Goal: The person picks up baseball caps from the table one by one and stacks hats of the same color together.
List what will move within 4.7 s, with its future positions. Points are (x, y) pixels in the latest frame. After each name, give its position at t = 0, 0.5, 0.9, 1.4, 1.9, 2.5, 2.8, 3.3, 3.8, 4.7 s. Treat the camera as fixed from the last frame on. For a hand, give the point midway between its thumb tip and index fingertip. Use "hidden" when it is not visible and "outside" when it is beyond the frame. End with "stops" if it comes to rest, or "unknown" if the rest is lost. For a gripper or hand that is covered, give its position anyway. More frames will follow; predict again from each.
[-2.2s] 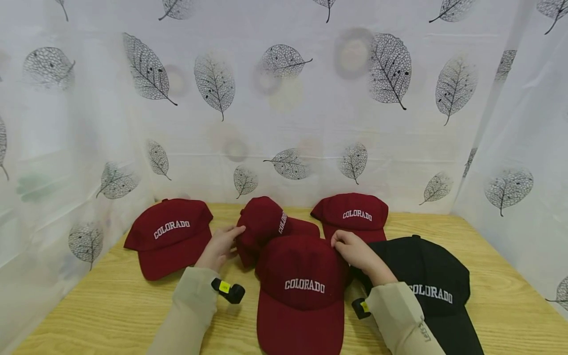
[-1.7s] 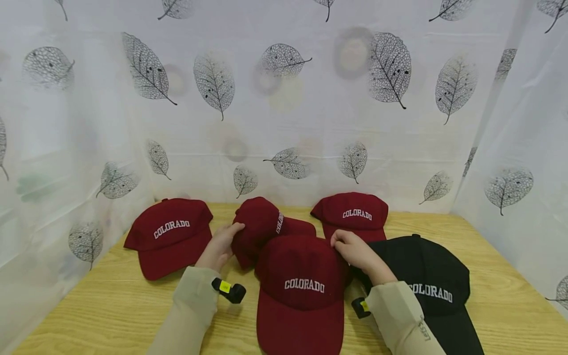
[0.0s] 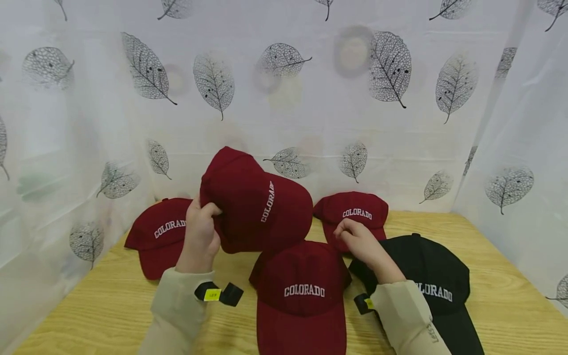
red Colorado baseball cap: (254, 202) (283, 237) (297, 274) (300, 288) (301, 291) (299, 293) stops
left hand: (219, 201) (241, 206) (268, 234) (274, 237) (273, 240) (265, 250) (264, 251) (263, 253) (256, 261) (282, 248)
right hand: (339, 234) (343, 227) (332, 219) (332, 235) (328, 238) (328, 247) (334, 252) stops

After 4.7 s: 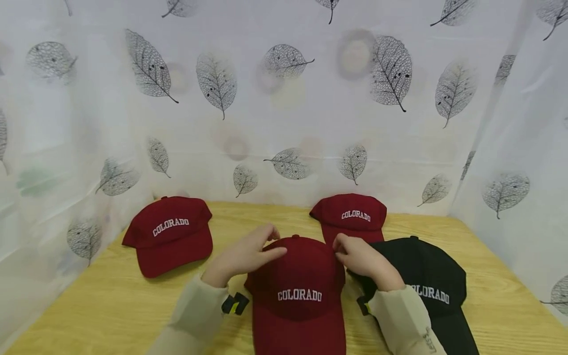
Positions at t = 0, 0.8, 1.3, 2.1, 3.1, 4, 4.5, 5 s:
red Colorado baseball cap: (298, 295) (296, 292) (297, 294) (295, 280) (289, 280) stops
left hand: (282, 248) (289, 276) (290, 282) (282, 261) (275, 263) stops
right hand: (335, 253) (303, 277) (301, 279) (308, 262) (303, 263) (331, 244) unknown

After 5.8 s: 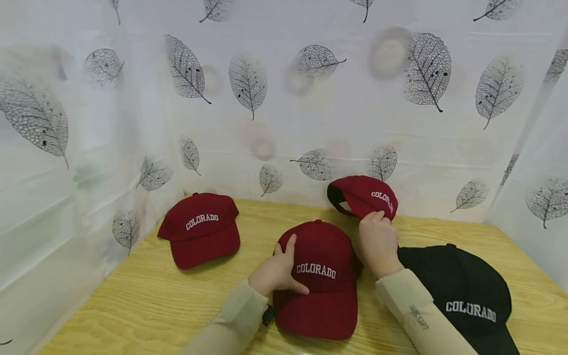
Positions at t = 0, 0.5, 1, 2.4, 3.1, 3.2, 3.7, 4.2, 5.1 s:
red Colorado baseball cap: (365, 202) (350, 186) (324, 196) (328, 232) (322, 251) (322, 254) (317, 269) (317, 275) (319, 279)
left hand: (302, 262) (298, 250) (280, 202) (291, 212) (278, 224) (277, 228) (274, 245) (274, 249) (283, 238)
right hand: (372, 218) (373, 214) (354, 231) (380, 208) (368, 230) (366, 233) (357, 246) (356, 248) (352, 240)

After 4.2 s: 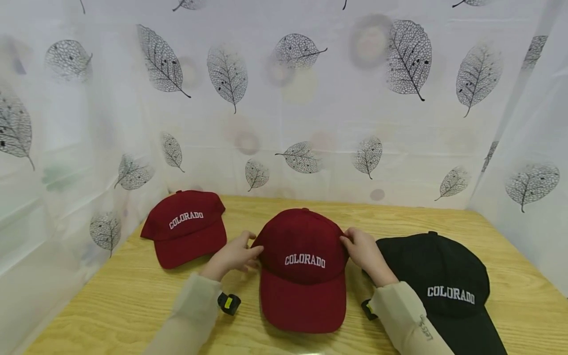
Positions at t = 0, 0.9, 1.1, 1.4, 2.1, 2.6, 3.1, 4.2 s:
left hand: (260, 245) (268, 234) (290, 240) (293, 251) (294, 251) (295, 257) (295, 259) (292, 252)
right hand: (341, 241) (337, 233) (316, 233) (305, 250) stops

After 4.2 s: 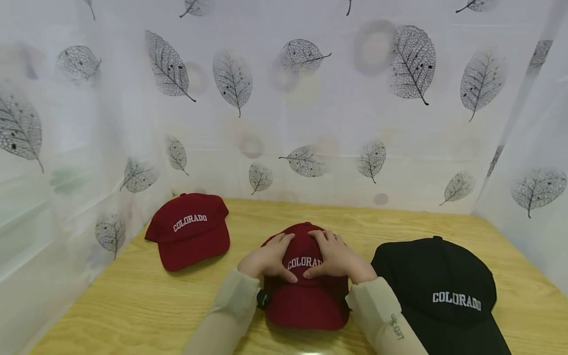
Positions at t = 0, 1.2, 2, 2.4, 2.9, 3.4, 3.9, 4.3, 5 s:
red Colorado baseball cap: (305, 275) (301, 264) (306, 267) stops
red Colorado baseball cap: (189, 230) (189, 230) (189, 230) (189, 230) (189, 229) (188, 227) (195, 223) (215, 207) (255, 193)
left hand: (295, 255) (280, 249) (276, 254) (256, 254) (211, 251) (208, 242) (210, 223) (212, 214) (231, 209)
right hand: (305, 252) (330, 251) stops

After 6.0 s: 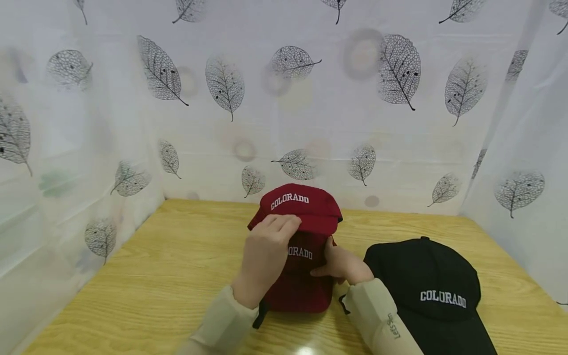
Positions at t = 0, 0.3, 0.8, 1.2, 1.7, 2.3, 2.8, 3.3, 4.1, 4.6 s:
red Colorado baseball cap: (295, 210) (293, 216) (292, 231) (292, 240) (293, 253) (293, 255) (294, 256) (295, 258) (294, 258) (281, 254)
left hand: (295, 223) (304, 233) (307, 258) (306, 274) (306, 296) (293, 261) (287, 248) (288, 250) (261, 265) (251, 262)
right hand: (319, 254) (315, 260) (334, 265) (335, 248) (332, 244) (324, 224) (298, 241) (299, 243) (323, 264) (308, 263)

